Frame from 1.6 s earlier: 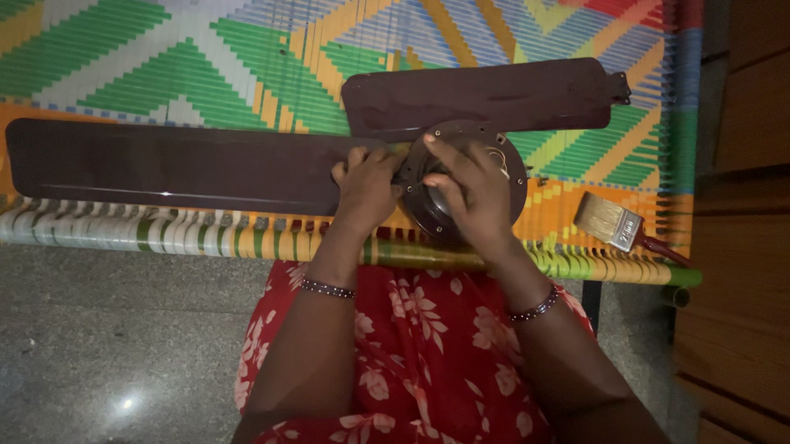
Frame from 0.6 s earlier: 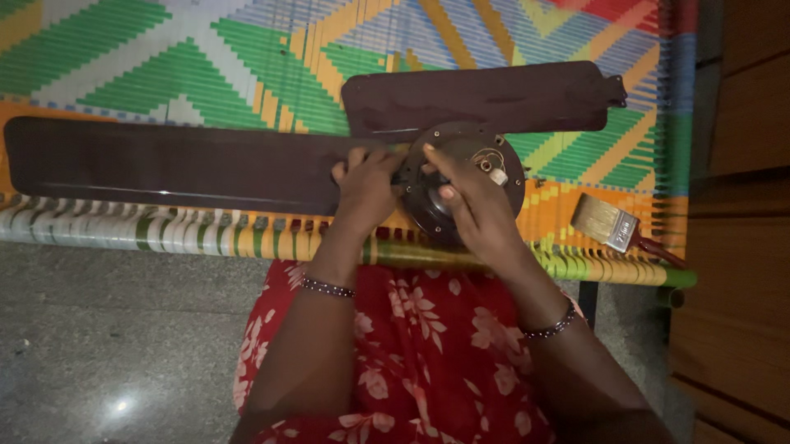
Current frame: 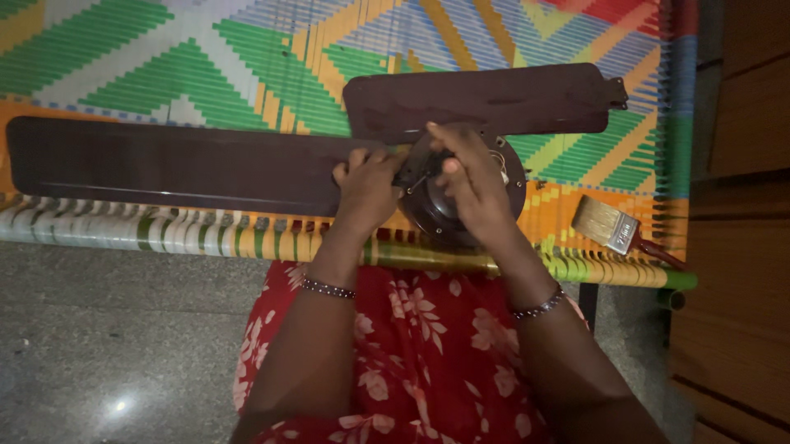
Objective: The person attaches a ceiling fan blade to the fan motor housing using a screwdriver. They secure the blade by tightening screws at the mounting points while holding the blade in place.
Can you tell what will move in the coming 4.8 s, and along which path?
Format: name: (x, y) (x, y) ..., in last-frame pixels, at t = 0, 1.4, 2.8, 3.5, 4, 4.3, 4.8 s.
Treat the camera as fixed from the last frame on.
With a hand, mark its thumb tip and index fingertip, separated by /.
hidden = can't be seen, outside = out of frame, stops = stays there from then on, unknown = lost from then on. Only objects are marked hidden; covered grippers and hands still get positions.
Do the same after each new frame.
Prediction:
left hand: (400, 194)/(405, 157) (402, 192)/(407, 156) (401, 190)/(406, 155) (396, 154)/(397, 146) (428, 166)/(441, 137) (433, 192)/(440, 159) (428, 184)/(424, 177)
right hand: (447, 159)/(432, 128) (438, 175)/(429, 143) (425, 164)/(447, 154) (434, 174)/(424, 158) (432, 168)/(438, 155) (431, 164)/(443, 149) (424, 175)/(433, 156)

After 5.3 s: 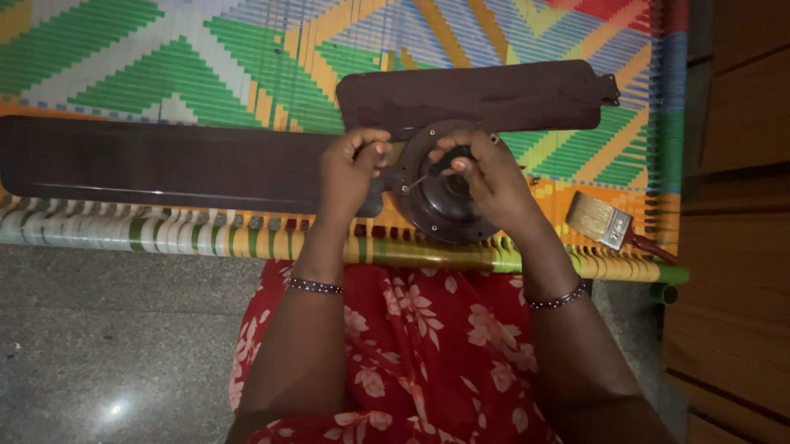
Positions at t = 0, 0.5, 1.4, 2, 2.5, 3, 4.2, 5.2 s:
left hand: (382, 143)/(387, 135) (388, 155)/(389, 143) (395, 181)/(399, 161) (395, 192)/(400, 157) (395, 193)/(400, 154) (394, 191)/(397, 149) (391, 175)/(401, 144) (393, 173)/(393, 157)
right hand: (454, 157)/(443, 145) (458, 148)/(451, 137) (436, 169)/(448, 144) (430, 168)/(442, 144) (425, 166)/(448, 150) (438, 169)/(458, 155) (427, 163)/(460, 124) (417, 173)/(422, 138)

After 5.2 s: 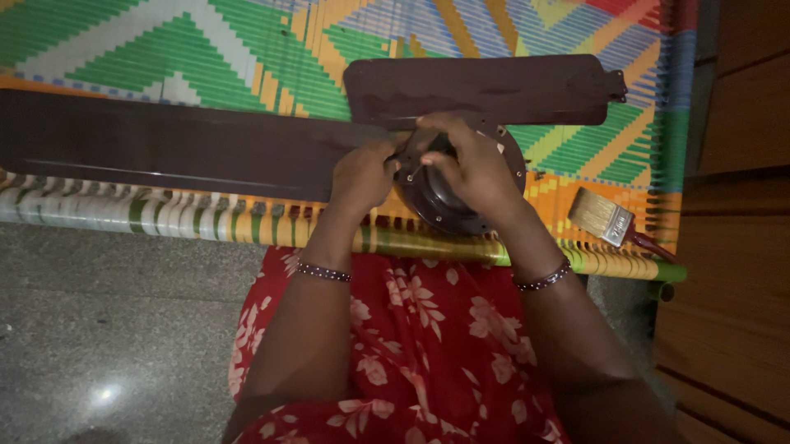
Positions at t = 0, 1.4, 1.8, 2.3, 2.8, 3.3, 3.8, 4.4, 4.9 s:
black-handled screwdriver: (436, 148) (443, 160) (453, 148) (447, 145) (442, 145) stops
right hand: (422, 160)/(428, 124) (431, 166)/(454, 146) (455, 154)/(467, 125) (445, 157)/(445, 126) (438, 162)/(439, 135) (419, 156)/(427, 136) (423, 146)/(441, 128) (441, 153)/(442, 126) (436, 155)/(430, 132)

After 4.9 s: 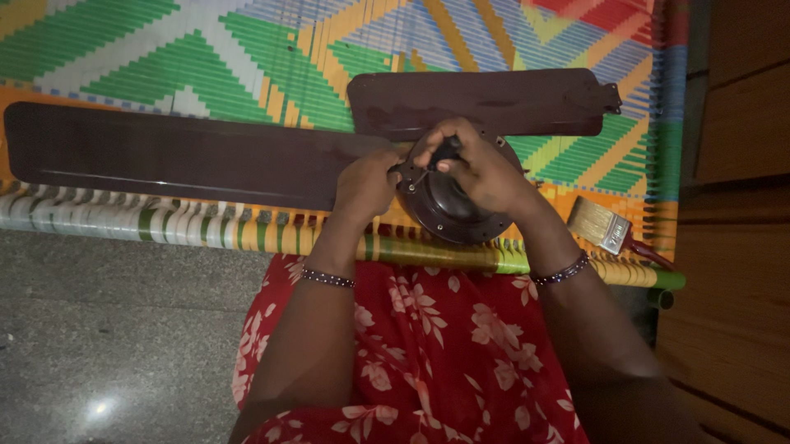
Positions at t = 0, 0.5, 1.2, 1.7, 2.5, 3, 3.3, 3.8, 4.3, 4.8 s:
black-handled screwdriver: (439, 154) (438, 158) (435, 161) (453, 162) (448, 155) (440, 160) (440, 161) (444, 163) (553, 159) (542, 203)
long brown fan blade: (197, 157) (198, 157) (194, 158) (194, 159) (193, 158) (193, 157) (191, 157) (196, 155) (199, 159) (216, 156)
left hand: (400, 175)/(400, 162) (399, 173)/(398, 160) (399, 176)/(403, 153) (401, 175)/(402, 155) (400, 173)/(399, 156) (403, 176)/(400, 159) (401, 180)/(403, 158) (402, 183)/(406, 145) (380, 149)/(392, 122) (372, 151)/(379, 126)
right hand: (437, 164)/(432, 142) (432, 169)/(432, 152) (423, 167)/(433, 150) (432, 165)/(458, 156) (435, 158)/(461, 108) (438, 170)/(439, 144) (436, 166)/(441, 143) (438, 166)/(448, 145) (574, 162)/(620, 136) (546, 186)/(553, 173)

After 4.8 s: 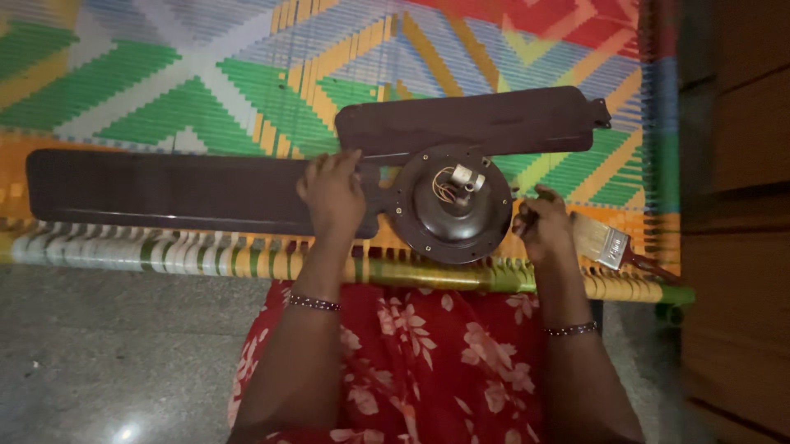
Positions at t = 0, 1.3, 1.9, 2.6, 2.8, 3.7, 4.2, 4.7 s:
black-handled screwdriver: (528, 216) (516, 207) (507, 208) (510, 206) (507, 193) (501, 231) (499, 241) (495, 230)
round brown fan motor housing: (452, 203) (439, 208) (439, 207) (447, 219) (445, 211) (440, 246) (437, 254) (432, 255)
long brown fan blade: (202, 192) (189, 202) (186, 210) (182, 304) (200, 303) (150, 297) (147, 273) (159, 277)
small metal screw: (399, 211) (386, 215) (386, 217) (400, 246) (399, 243) (393, 266) (389, 268) (383, 269)
left hand: (352, 177)/(358, 153) (350, 187)/(371, 165) (384, 195)/(391, 175) (374, 225)/(378, 224) (376, 224)/(378, 223) (374, 244)/(374, 243) (374, 235)/(377, 234) (427, 331)/(416, 324)
right hand: (530, 198)/(537, 185) (502, 200)/(510, 207) (493, 199)/(492, 206) (494, 196)/(490, 206) (492, 191)/(495, 196) (483, 236)/(493, 241) (483, 251)/(492, 250) (480, 241)/(482, 228)

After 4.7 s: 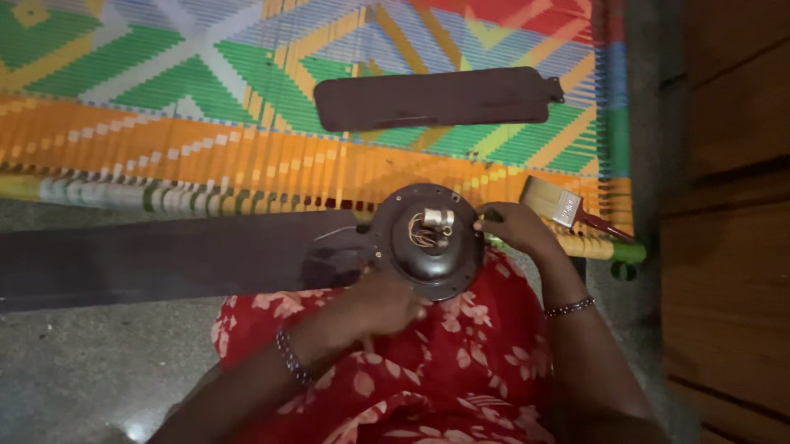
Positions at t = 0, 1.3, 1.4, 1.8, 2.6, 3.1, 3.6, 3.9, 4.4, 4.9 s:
black-handled screwdriver: (491, 217) (524, 184) (518, 179) (502, 163) (447, 194) (432, 200) (512, 194) (505, 193) (501, 190) (491, 189)
long brown fan blade: (167, 260) (194, 243) (193, 243) (204, 237) (182, 243) (182, 243) (184, 241) stops
small metal screw: (378, 254) hidden hidden (390, 244) stops
small metal screw: hidden hidden hidden hidden (411, 202) (400, 205) (388, 227) stops
left hand: (420, 314)/(411, 308) (413, 272)/(417, 266) (397, 247)/(405, 239) (369, 208)/(377, 201) (406, 220)/(407, 197) (398, 211)/(394, 200) (386, 231)/(388, 225) (383, 225)/(387, 221) stops
right hand: (475, 228)/(479, 215) (510, 189)/(514, 179) (505, 183)/(509, 172) (493, 164)/(495, 160) (424, 203)/(429, 195) (408, 199)/(413, 196) (502, 176)/(493, 177) (501, 173)/(488, 171) (494, 173)/(483, 164) (496, 175)/(488, 161)

